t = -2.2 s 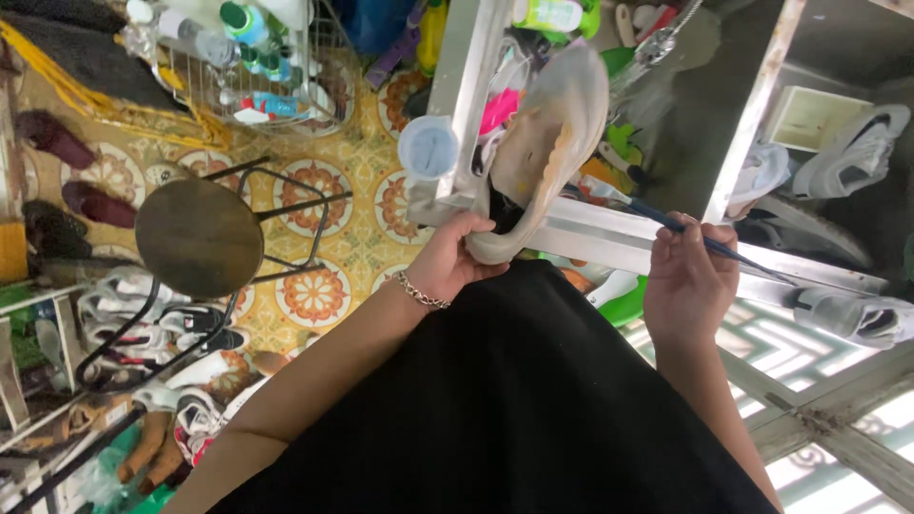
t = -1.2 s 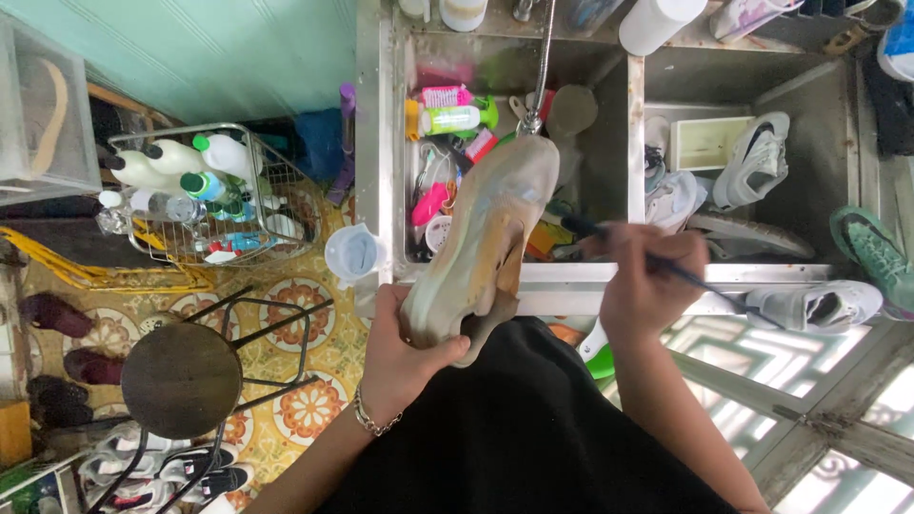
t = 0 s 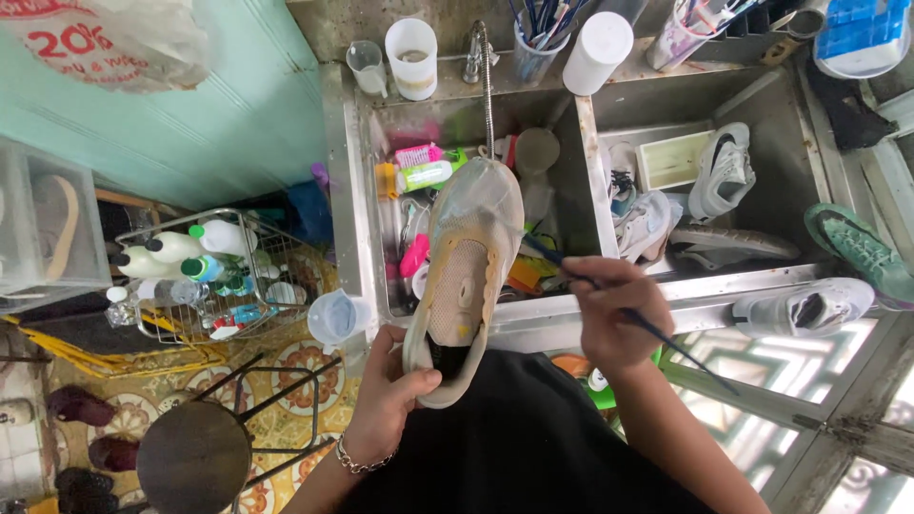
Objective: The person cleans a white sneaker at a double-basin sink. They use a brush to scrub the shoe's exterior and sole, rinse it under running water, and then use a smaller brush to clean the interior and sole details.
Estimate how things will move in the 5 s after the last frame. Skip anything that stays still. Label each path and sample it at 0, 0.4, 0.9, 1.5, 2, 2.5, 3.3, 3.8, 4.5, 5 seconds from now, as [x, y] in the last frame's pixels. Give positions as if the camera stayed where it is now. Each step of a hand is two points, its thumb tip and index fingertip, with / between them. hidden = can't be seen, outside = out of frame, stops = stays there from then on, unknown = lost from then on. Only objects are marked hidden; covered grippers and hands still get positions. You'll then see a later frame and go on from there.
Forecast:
beige sneaker with orange trim: [464, 278] [463, 269] [447, 242] [378, 243] [234, 322] [268, 348] [337, 326] [377, 310] [449, 255] [368, 155]
long blue paintbrush: [614, 303] [609, 270] [602, 254] [567, 191] [376, 286] [371, 294] [468, 232] [526, 224] [611, 166] [643, 180]
left hand: [435, 376]/[415, 349] [434, 365]/[418, 335] [421, 325]/[420, 289] [354, 342]/[359, 296] [244, 428]/[253, 387] [265, 442]/[277, 402] [291, 425]/[312, 379] [323, 396]/[357, 360] [409, 338]/[426, 312] [372, 212]/[370, 212]
right hand: [579, 281]/[598, 305] [587, 258]/[600, 282] [569, 235]/[583, 260] [559, 175]/[573, 187] [355, 291]/[359, 293] [359, 303]/[361, 300] [463, 223]/[489, 229] [523, 219]/[546, 228] [613, 158]/[633, 165] [647, 172]/[668, 186]

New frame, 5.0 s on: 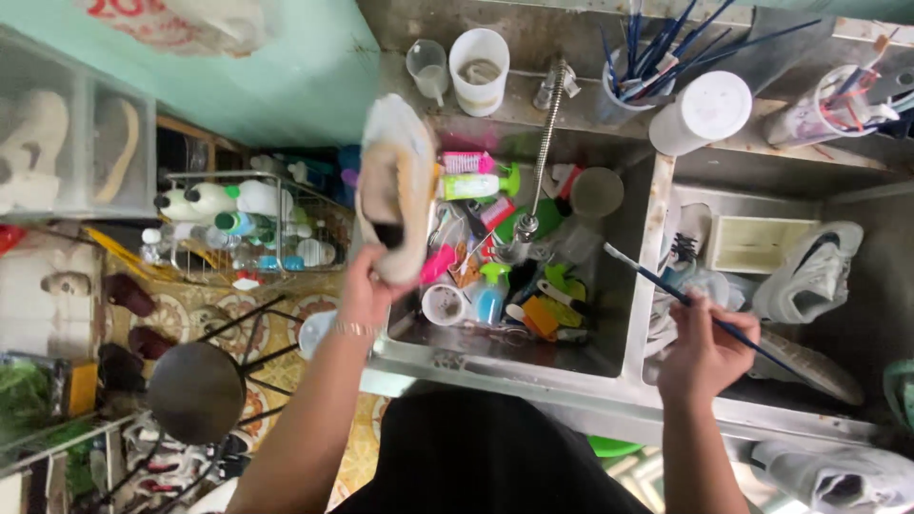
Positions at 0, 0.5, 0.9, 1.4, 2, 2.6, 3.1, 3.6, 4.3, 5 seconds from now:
beige sneaker with orange trim: [396, 186] [384, 116] [374, 115] [388, 140] stops
long blue paintbrush: [693, 304] [770, 355] [703, 372] [723, 380] [570, 364] [466, 329] [358, 334] [397, 322] [372, 424] [374, 444]
white sneaker with green tongue patch: [674, 307] [674, 307] [698, 304] [701, 310] [537, 285] [242, 369] [276, 359] [241, 322] [145, 321] [168, 326]
left hand: [385, 247]/[387, 239] [361, 139]/[371, 134] [352, 140]/[348, 152] [404, 178]/[369, 173] [541, 364]/[521, 298] [278, 424]/[256, 393] [279, 409]/[280, 375] [252, 375]/[245, 334] [208, 370]/[143, 339] [211, 383]/[181, 341]
right hand: [701, 297]/[719, 323] [781, 348]/[766, 342] [643, 321]/[683, 332] [706, 326]/[719, 341] [563, 360]/[574, 358] [465, 324]/[461, 322] [350, 337]/[343, 334] [402, 313]/[400, 320] [383, 421]/[381, 454] [372, 435]/[381, 465]

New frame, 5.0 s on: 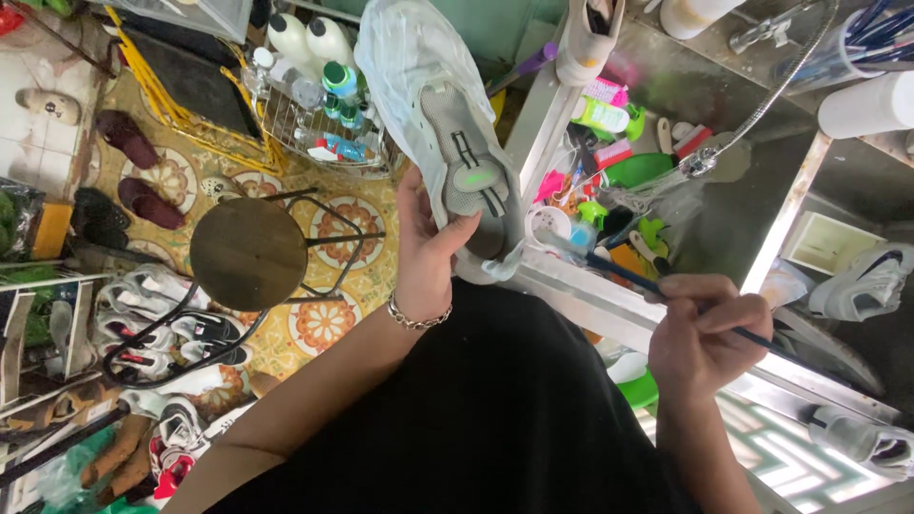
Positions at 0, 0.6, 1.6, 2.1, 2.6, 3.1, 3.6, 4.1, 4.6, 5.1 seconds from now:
long blue paintbrush: [685, 303] [708, 271] [650, 306] [638, 228] [538, 223] [645, 207] [709, 252] [706, 262] [704, 294] [686, 299]
white sneaker with green tongue patch: [446, 136] [507, 184] [497, 198] [438, 184] [436, 197] [460, 199] [484, 226] [491, 239] [488, 232] [487, 221]
left hand: [475, 213]/[431, 162] [469, 226]/[498, 210] [443, 238]/[473, 250] [407, 219]/[436, 222] [401, 236]/[406, 214] [419, 241]/[431, 198] [436, 268]/[460, 219] [453, 290]/[471, 228] [476, 304]/[461, 212] [473, 296]/[451, 201]
right hand: [679, 295]/[703, 322] [705, 260]/[726, 281] [662, 310]/[689, 326] [610, 214]/[629, 235] [526, 220]/[531, 223] [658, 195]/[673, 209] [692, 230]/[720, 274] [704, 256]/[721, 296] [661, 260]/[689, 300] [641, 236]/[667, 302]

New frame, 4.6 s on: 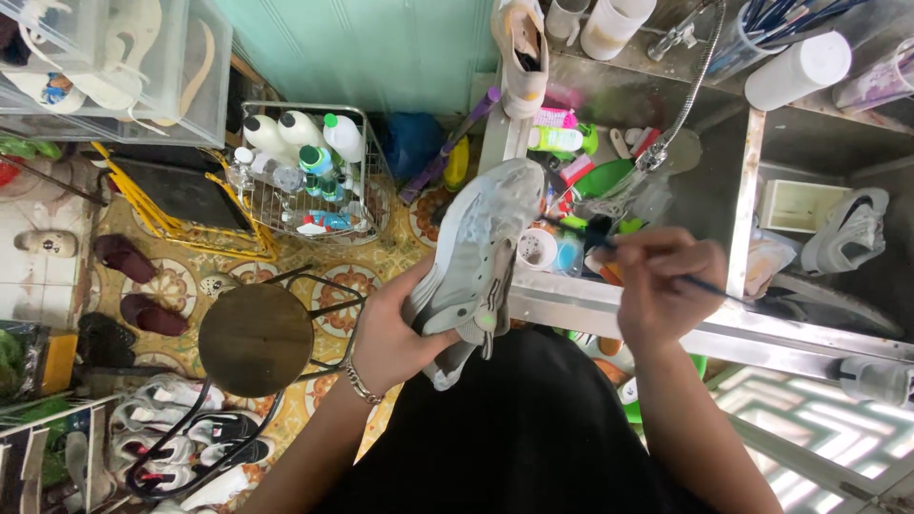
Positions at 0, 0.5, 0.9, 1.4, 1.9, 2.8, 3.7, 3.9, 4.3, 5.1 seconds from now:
long blue paintbrush: [664, 268] [652, 277] [608, 294] [662, 263] [750, 250] [692, 307] [751, 329] [748, 327] [683, 298] [524, 226]
white sneaker with green tongue patch: [474, 267] [471, 257] [473, 253] [457, 255] [479, 251] [664, 242] [760, 195] [768, 192] stops
beige sneaker with orange trim: [767, 261] [767, 261] [767, 261] [767, 261] [767, 261] [710, 277] [745, 271] [748, 257] [677, 230] [391, 250]
left hand: [470, 330]/[439, 250] [467, 324]/[428, 242] [464, 320]/[426, 237] [434, 295]/[432, 248] [477, 263]/[483, 236] [729, 220]/[700, 210] [815, 208]/[771, 196] [828, 229]/[770, 237] [722, 212]/[679, 219] [367, 282]/[388, 267]
right hand: [618, 248]/[655, 277] [597, 231]/[636, 284] [550, 266]/[590, 307] [637, 243]/[662, 277] [743, 235]/[753, 269] [734, 271]/[719, 290] [753, 280]/[751, 291] [745, 268]/[741, 284] [724, 254]/[709, 269] [513, 226]/[516, 220]

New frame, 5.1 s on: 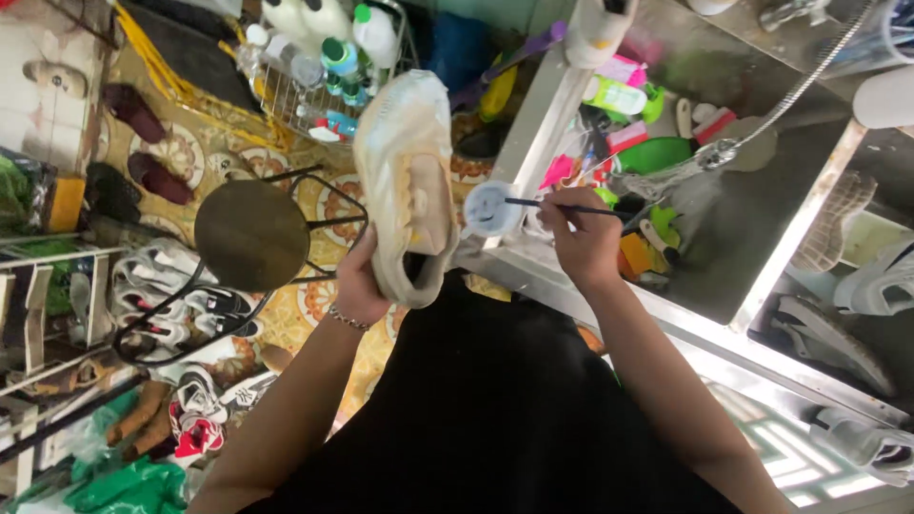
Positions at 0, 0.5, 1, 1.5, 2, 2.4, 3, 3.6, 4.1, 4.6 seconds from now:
long blue paintbrush: [557, 207] [537, 212] [659, 218] [709, 294] [727, 291] [723, 298] [715, 341] [649, 314] [665, 295] [528, 218]
beige sneaker with orange trim: [407, 188] [451, 192] [459, 200] [507, 227] [511, 234] [515, 234] [506, 234] [477, 190] [458, 173] [393, 166]
left hand: [373, 225]/[399, 211] [410, 215]/[429, 217] [413, 216]/[442, 216] [450, 257]/[464, 257] [454, 269]/[460, 272] [455, 273]/[466, 271] [455, 266]/[471, 260] [423, 219]/[453, 202] [398, 203]/[446, 192] [352, 183]/[396, 174]
right hand: [546, 204]/[550, 199] [525, 209]/[526, 208] [700, 225]/[705, 233] [692, 259]/[703, 297] [743, 266]/[737, 321] [752, 278]/[750, 323] [687, 298]/[703, 338] [648, 300]/[672, 324] [664, 267]/[688, 303] [515, 210]/[517, 219]

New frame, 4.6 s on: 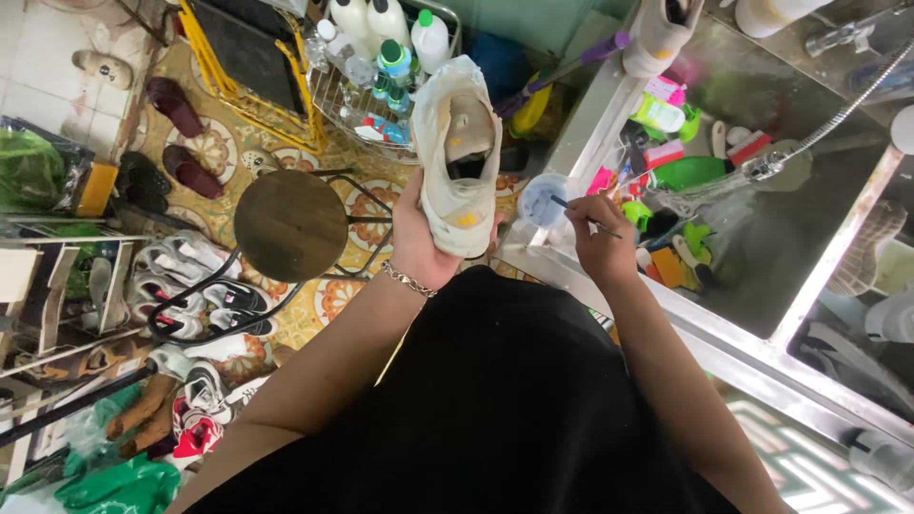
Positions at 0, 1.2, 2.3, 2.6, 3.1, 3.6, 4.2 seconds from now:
long blue paintbrush: [583, 216] [685, 243] [690, 274] [700, 287] [726, 266] [717, 309] [729, 316]
beige sneaker with orange trim: [457, 157] [488, 158] [505, 172] [506, 172] [489, 156] [491, 127] [492, 124]
left hand: [429, 164]/[469, 159] [452, 163]/[489, 170] [463, 174]/[519, 170] [468, 171]/[513, 161] [452, 173]/[477, 153] [445, 169]/[472, 138] [442, 173]/[476, 144]
right hand: [570, 208]/[572, 216] [688, 228]/[717, 248] [697, 264]/[723, 289] [694, 271]/[726, 301] [746, 265]/[778, 298] [709, 310]/[752, 318] [722, 315]/[765, 329]

